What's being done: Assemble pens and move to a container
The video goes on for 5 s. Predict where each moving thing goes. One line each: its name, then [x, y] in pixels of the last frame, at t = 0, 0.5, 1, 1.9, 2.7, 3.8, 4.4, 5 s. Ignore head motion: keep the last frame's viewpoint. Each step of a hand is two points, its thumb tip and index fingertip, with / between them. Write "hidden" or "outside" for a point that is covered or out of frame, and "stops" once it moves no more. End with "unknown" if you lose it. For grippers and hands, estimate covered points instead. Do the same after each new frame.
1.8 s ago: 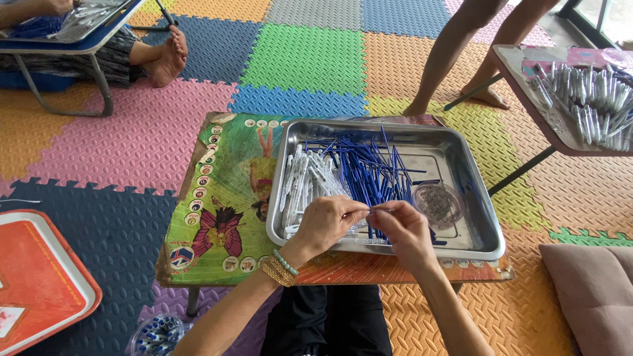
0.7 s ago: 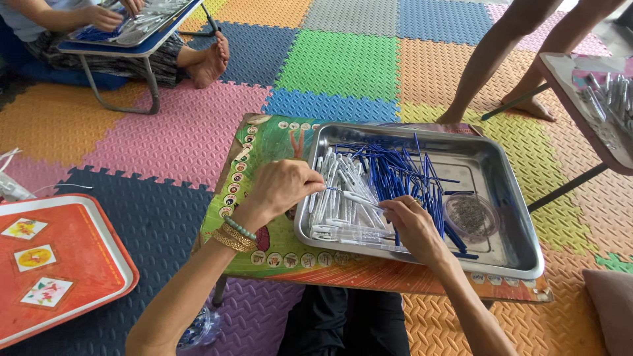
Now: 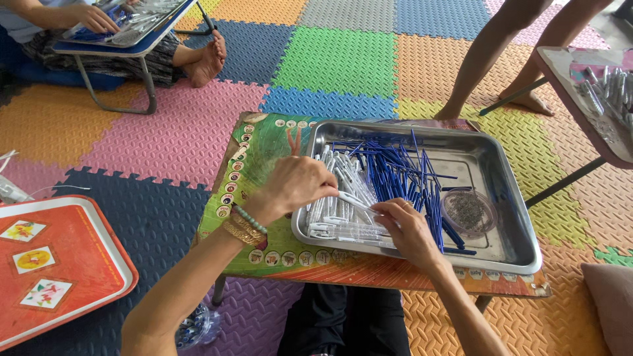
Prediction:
clear pen barrel: [356, 203] [356, 186] [356, 204] [373, 236] [375, 242] [376, 250] [365, 267] [372, 260]
blue ink refill: [344, 189] [358, 192] [358, 222] hidden hidden hidden hidden hidden
blue pen plunger: hidden hidden [452, 234] [423, 236] [425, 243] [400, 243] [400, 239] [409, 243]
left hand: [337, 193]/[331, 192] [366, 177]/[342, 135] [357, 194]/[360, 176] [377, 238]/[385, 227] [377, 245]/[386, 233] [381, 248]/[395, 239] [385, 248]/[396, 242] [383, 273]/[395, 246]
right hand: [379, 217]/[373, 208] [365, 213]/[364, 199] [462, 241]/[465, 240] [439, 241]/[438, 233] [425, 235]/[432, 218] [409, 240]/[405, 233] [407, 232]/[410, 226] [415, 230]/[418, 230]

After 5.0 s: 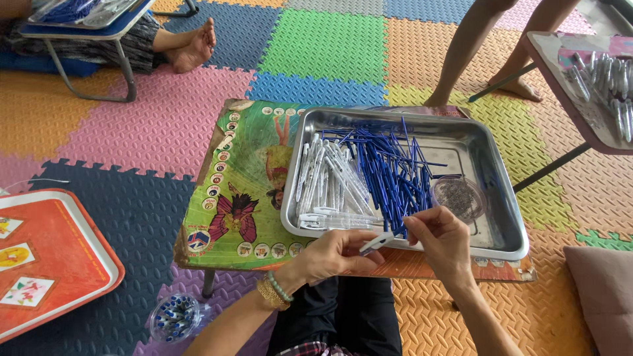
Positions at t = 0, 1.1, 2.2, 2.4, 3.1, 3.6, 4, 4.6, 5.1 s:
clear pen barrel: [362, 251] [356, 237] [357, 243] [357, 242] [362, 229] [358, 228] [364, 230] [370, 229] [371, 231]
blue pen plunger: [400, 233] [393, 227] [394, 230] [394, 230] [389, 216] [386, 218] [389, 222] [396, 222] hidden
left hand: [374, 264]/[385, 237] [361, 249]/[369, 229] [360, 253]/[372, 232] [359, 252]/[371, 234] [362, 240]/[373, 219] [360, 240]/[374, 227] [366, 241]/[375, 227] [371, 242]/[382, 226] [371, 242]/[382, 236]
right hand: [406, 220]/[408, 220] [403, 225]/[404, 219] [386, 230]/[384, 229] [390, 230]/[386, 225] [393, 215]/[394, 205] [392, 219]/[386, 210] [393, 215]/[394, 221] [399, 216]/[401, 213] [395, 220]/[400, 214]

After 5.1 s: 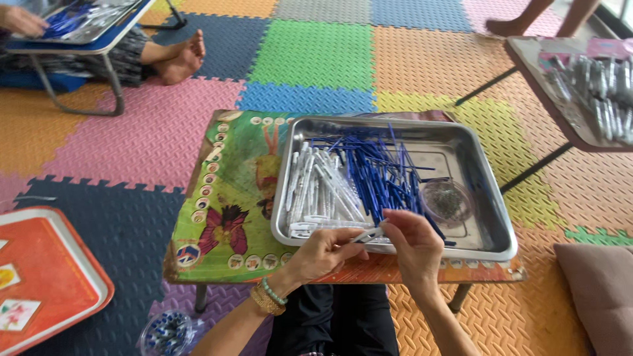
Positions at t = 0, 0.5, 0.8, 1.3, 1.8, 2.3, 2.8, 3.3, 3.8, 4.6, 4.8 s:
clear pen barrel: [362, 236] [357, 231] [342, 231] [129, 314] [132, 315] [135, 316] [138, 317] hidden hidden hidden hidden
left hand: [363, 247]/[374, 241] [358, 237]/[371, 239] [335, 233]/[347, 237] [131, 315]/[137, 303] [169, 316]/[171, 321] [170, 310]/[171, 317] [157, 313]/[142, 316] [173, 315]/[166, 305] [181, 317]/[157, 304] [362, 199]/[370, 195] [386, 194]/[394, 191]
right hand: [385, 224]/[390, 218] [382, 228]/[381, 219] [389, 228]/[388, 212] [405, 224]/[405, 217] [406, 224]/[407, 218] [433, 216]/[435, 211] [424, 215]/[424, 210] [432, 212]/[434, 209] [433, 177]/[427, 173] [426, 184]/[422, 171] [422, 175]/[417, 169]

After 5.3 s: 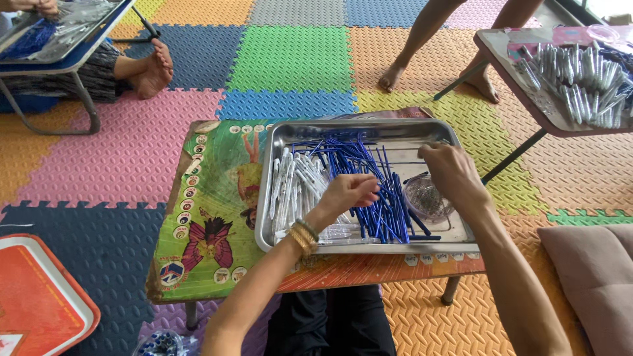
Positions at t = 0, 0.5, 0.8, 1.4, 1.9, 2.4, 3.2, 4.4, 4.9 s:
blue ink refill: hidden [356, 174] [381, 186] hidden hidden hidden hidden [365, 182] [367, 185]
left hand: [377, 182]/[377, 181] [374, 179]/[366, 162] [379, 190]/[380, 187] [375, 198]/[377, 198] [369, 179]/[367, 178] [368, 180]/[368, 179] [368, 182]/[367, 181] [356, 169]/[359, 170] [361, 173]/[363, 173]
right hand: [431, 165]/[424, 165] [393, 186]/[393, 176] [397, 189]/[400, 175] [407, 190]/[405, 180] [427, 190]/[428, 184] [424, 194]/[428, 188] [426, 187]/[430, 183] [374, 198]/[373, 193] [373, 194]/[373, 188]

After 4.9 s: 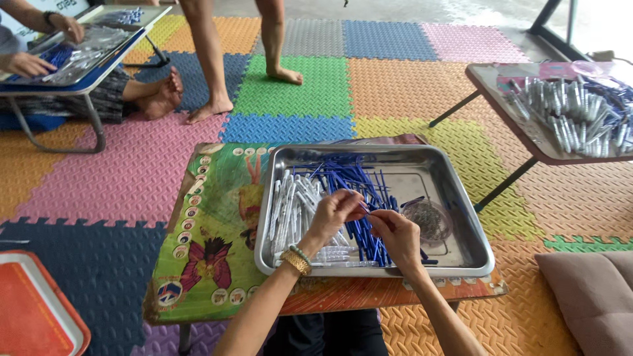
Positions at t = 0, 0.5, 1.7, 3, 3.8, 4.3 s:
blue ink refill: [364, 209] [319, 173] [289, 163] [322, 207] hidden hidden
clear pen barrel: hidden hidden [334, 212] [320, 190] [339, 201] [341, 204]
blue pen plunger: hidden hidden hidden [395, 204] [379, 208] [374, 197]
left hand: [358, 197]/[361, 198] [328, 178]/[333, 177] [298, 170]/[301, 164] [327, 185]/[315, 161] [349, 206]/[353, 193] [350, 211]/[351, 197]
right hand: [370, 217]/[370, 212] [376, 213]/[379, 209] [346, 227]/[343, 215] [393, 216]/[393, 212] [387, 197]/[381, 194] [382, 195]/[387, 184]

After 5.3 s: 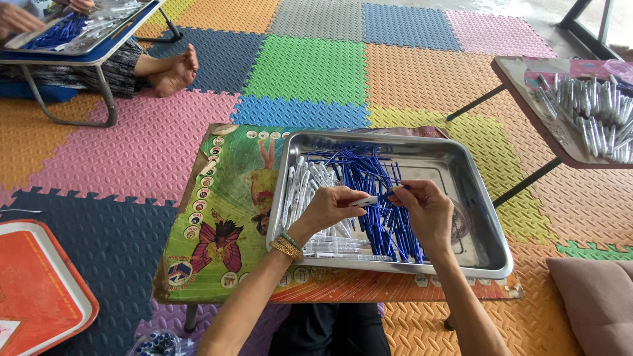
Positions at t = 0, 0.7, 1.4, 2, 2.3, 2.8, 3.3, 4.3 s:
right hand: [399, 191]/[402, 182] [394, 194]/[397, 188] [395, 194]/[400, 188] [397, 193]/[400, 187] [401, 191]/[402, 186] [400, 188]/[403, 181] [397, 185]/[398, 182] [386, 191]/[389, 194]

